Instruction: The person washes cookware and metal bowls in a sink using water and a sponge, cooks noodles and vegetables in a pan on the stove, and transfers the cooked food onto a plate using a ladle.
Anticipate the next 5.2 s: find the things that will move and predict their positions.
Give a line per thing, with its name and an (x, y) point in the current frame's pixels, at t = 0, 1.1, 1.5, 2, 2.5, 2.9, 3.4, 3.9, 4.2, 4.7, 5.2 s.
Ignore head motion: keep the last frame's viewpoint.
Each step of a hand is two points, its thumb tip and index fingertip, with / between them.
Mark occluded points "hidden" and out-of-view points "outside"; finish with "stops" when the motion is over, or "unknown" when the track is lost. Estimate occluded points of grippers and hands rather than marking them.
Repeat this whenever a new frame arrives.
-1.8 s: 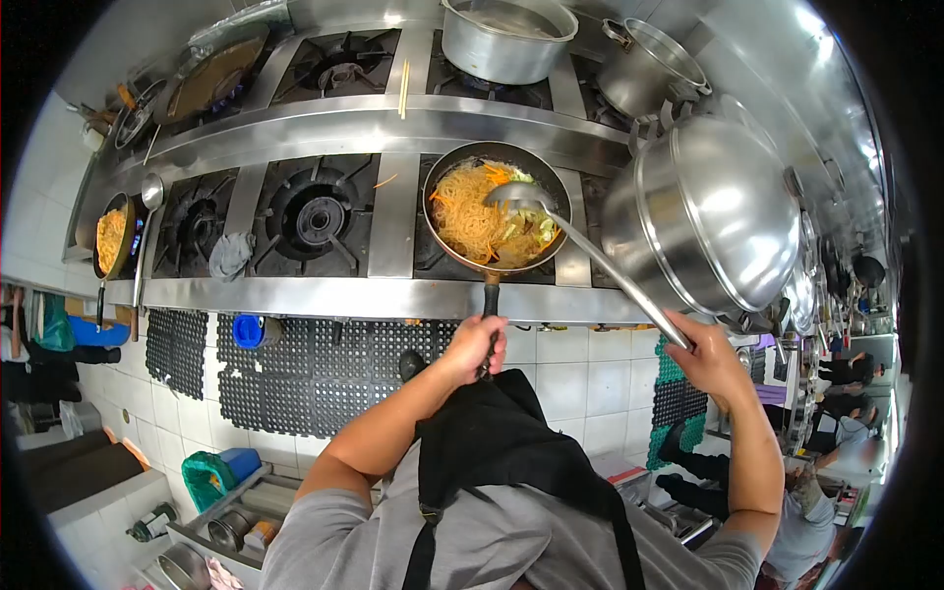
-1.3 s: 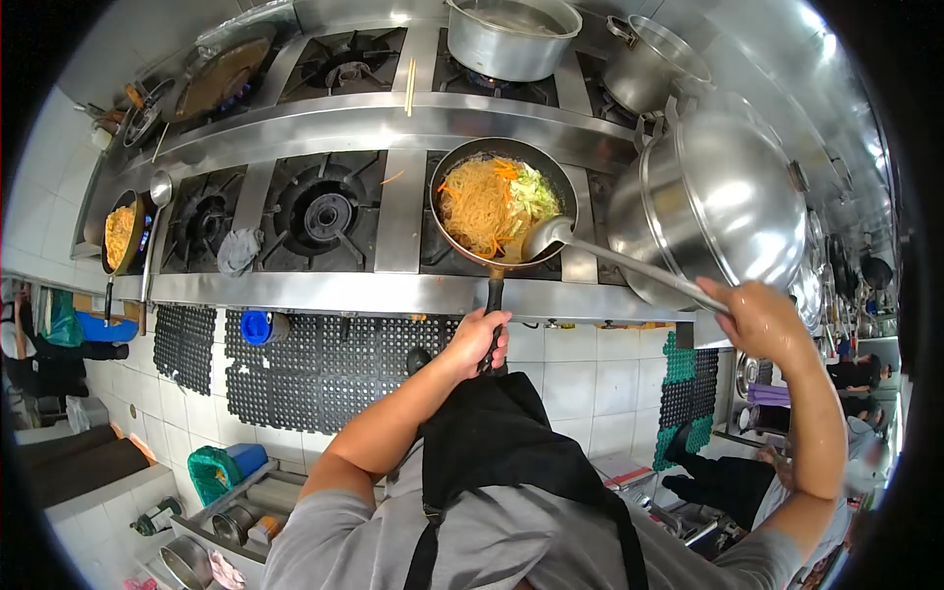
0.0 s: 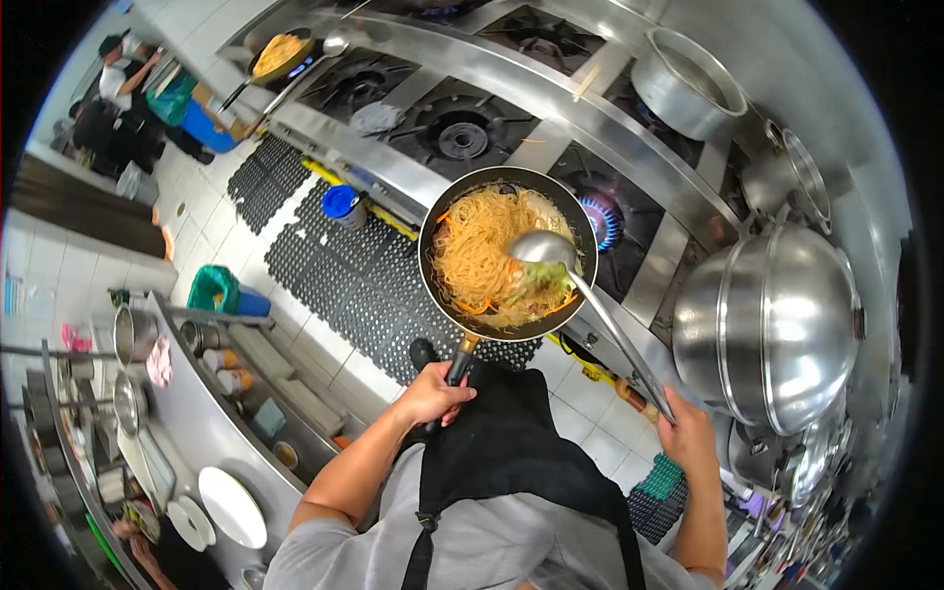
black-handled frying pan: (507, 254) (469, 289) (441, 280) (312, 285) (219, 337) (181, 357) (212, 430) (232, 501) (229, 505) (235, 510) (232, 525)
long steel ladle: (602, 313) (554, 340) (570, 291) (383, 305) (253, 334) (192, 301) (175, 355) (159, 447) (143, 462) (147, 473) (165, 469)
stir-fried noodles with vegetables: (494, 254) (472, 318) (455, 298) (349, 295) (245, 345) (202, 360) (216, 431) (211, 515) (197, 526) (205, 523) (223, 502)
left hand: (475, 390)/(458, 385) (405, 409)/(391, 402) (401, 409)/(386, 402) (343, 385)/(331, 386) (277, 401)/(271, 408) (242, 375)/(241, 388) (262, 377)/(267, 389) (262, 436)/(271, 445) (244, 432)/(254, 441) (231, 428)/(240, 436) (228, 448)/(237, 457)
right hand: (663, 411)/(667, 382) (595, 446)/(598, 413) (595, 414)/(601, 387) (428, 339)/(434, 334) (283, 323)/(283, 317) (205, 247)/(204, 250) (157, 287)/(156, 292) (122, 376)/(125, 384) (108, 403)/(111, 409) (124, 430)/(124, 433) (144, 425)/(144, 431)

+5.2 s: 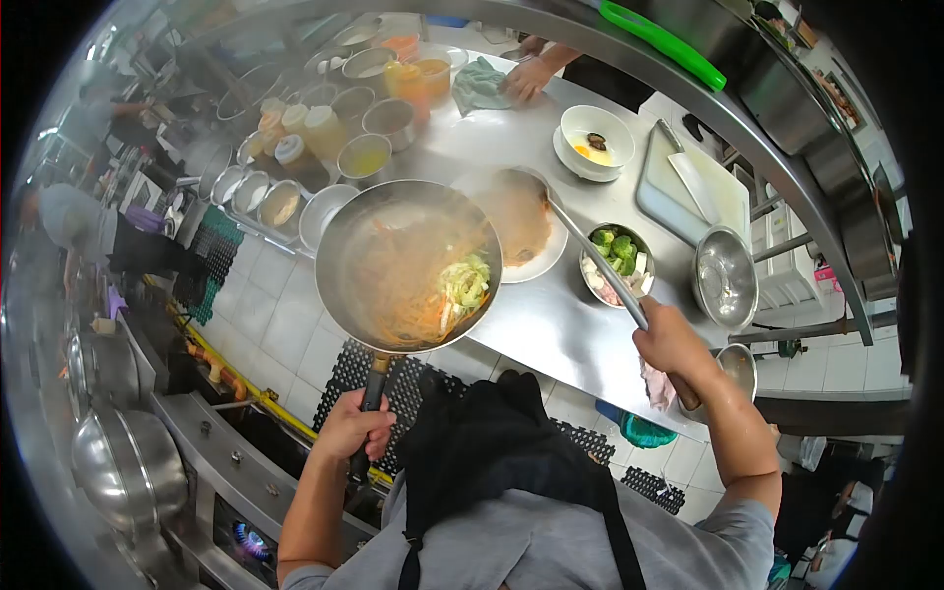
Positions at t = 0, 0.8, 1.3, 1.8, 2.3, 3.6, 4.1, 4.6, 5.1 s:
black-handled frying pan: (409, 267) (400, 243) (427, 181) (442, 321) (367, 442) (353, 483) (345, 477) (336, 475) (362, 466)
long steel ladle: (599, 261) (594, 266) (602, 303) (554, 298) (508, 408) (476, 490) (470, 478) (494, 511) (458, 491)
left hand: (394, 414)/(379, 408) (364, 394)/(350, 386) (355, 375)/(345, 367) (457, 468)/(441, 467) (439, 537)/(427, 536) (437, 558)/(426, 557) (431, 555)/(421, 556) stops
right hand: (642, 328)/(646, 314) (635, 364)/(640, 347) (616, 377)/(615, 365) (636, 370)/(636, 354) (612, 473)/(608, 460) (591, 508)/(571, 502) (601, 512)/(575, 501) (610, 554)/(593, 539) (589, 525)/(564, 514)

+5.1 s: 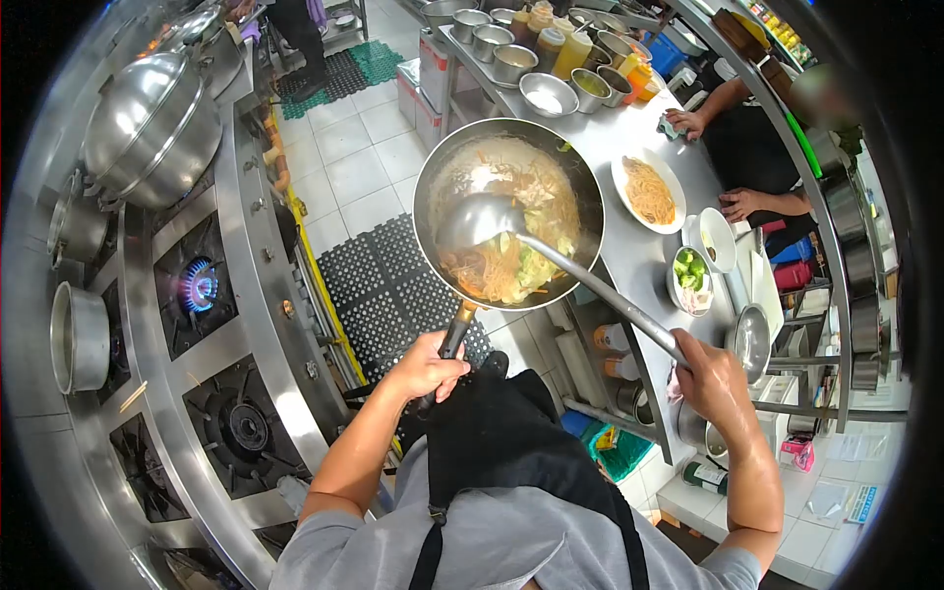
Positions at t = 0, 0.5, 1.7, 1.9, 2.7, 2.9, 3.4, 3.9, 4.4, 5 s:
black-handled frying pan: (509, 214) (517, 230) (545, 266) (573, 242) (623, 200) (607, 194) (594, 187) (587, 177) (577, 158) (570, 185)
long steel ladle: (590, 280) (665, 295) (588, 357) (631, 330) (767, 235) (752, 235) (732, 221) (707, 229) (657, 217) (644, 261)
left hand: (468, 365)/(455, 354) (466, 373)/(454, 365) (473, 375)/(462, 368) (494, 352)/(483, 343) (567, 296)/(557, 285) (557, 296)/(547, 284) (551, 292)/(543, 280) (539, 276)/(529, 266) (500, 238)/(489, 227) (472, 274)/(464, 263)
right hand: (685, 364)/(680, 332) (754, 378)/(748, 340) (640, 412)/(621, 413) (676, 389)/(658, 387) (791, 284)/(777, 280) (773, 274)/(761, 271) (750, 258)/(747, 262) (724, 288)/(728, 269) (686, 301)/(693, 265) (664, 358)/(678, 312)

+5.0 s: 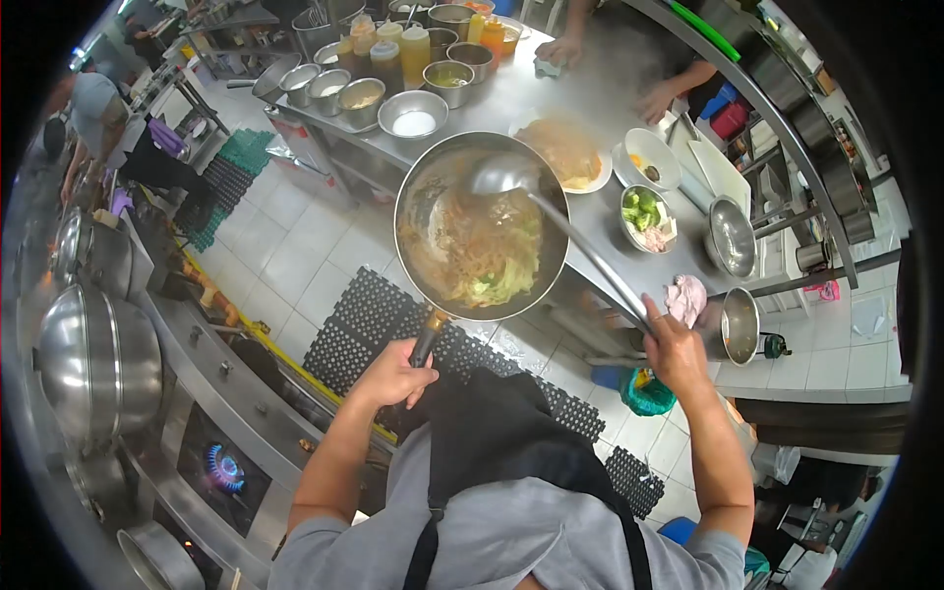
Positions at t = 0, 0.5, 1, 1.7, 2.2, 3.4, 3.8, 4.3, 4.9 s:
black-handled frying pan: (481, 226) (542, 258) (540, 274) (510, 255) (456, 172) (466, 166) (466, 159) (505, 130) (492, 121)
long steel ladle: (593, 257) (649, 320) (618, 423) (614, 348) (686, 183) (658, 163) (651, 171) (575, 194) (609, 222)
left hand: (437, 371)/(424, 366) (530, 407)/(519, 404) (559, 403)/(550, 404) (502, 392)/(492, 387) (432, 318)/(421, 312) (467, 301)/(454, 304) (467, 292)/(454, 291) (480, 262)/(468, 259) (489, 254)/(479, 252)
right hand: (654, 340)/(650, 296) (680, 409)/(688, 374) (638, 483)/(625, 468) (670, 395)/(638, 394) (734, 248)/(709, 238) (688, 206)/(678, 188) (680, 233)/(675, 210) (665, 255)/(646, 216) (682, 283)/(668, 250)

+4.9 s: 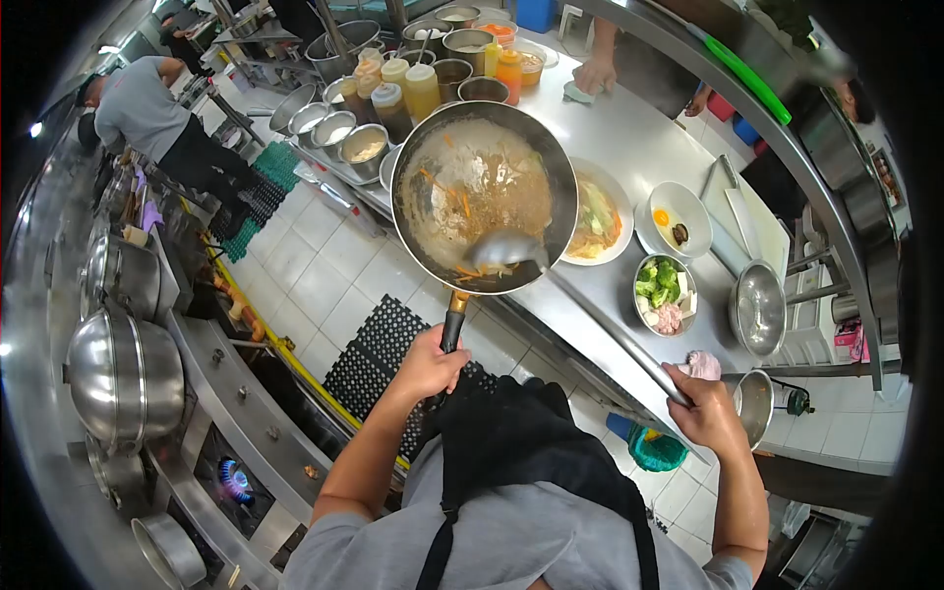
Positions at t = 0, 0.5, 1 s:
black-handled frying pan: (484, 198) (476, 195) (432, 254)
long steel ladle: (605, 322) (555, 329) (662, 252)
left hand: (470, 350)/(458, 348) (480, 347)/(470, 348) (451, 400)/(441, 401)
right hand: (673, 400)/(666, 361) (623, 408)/(592, 395) (689, 350)/(671, 327)

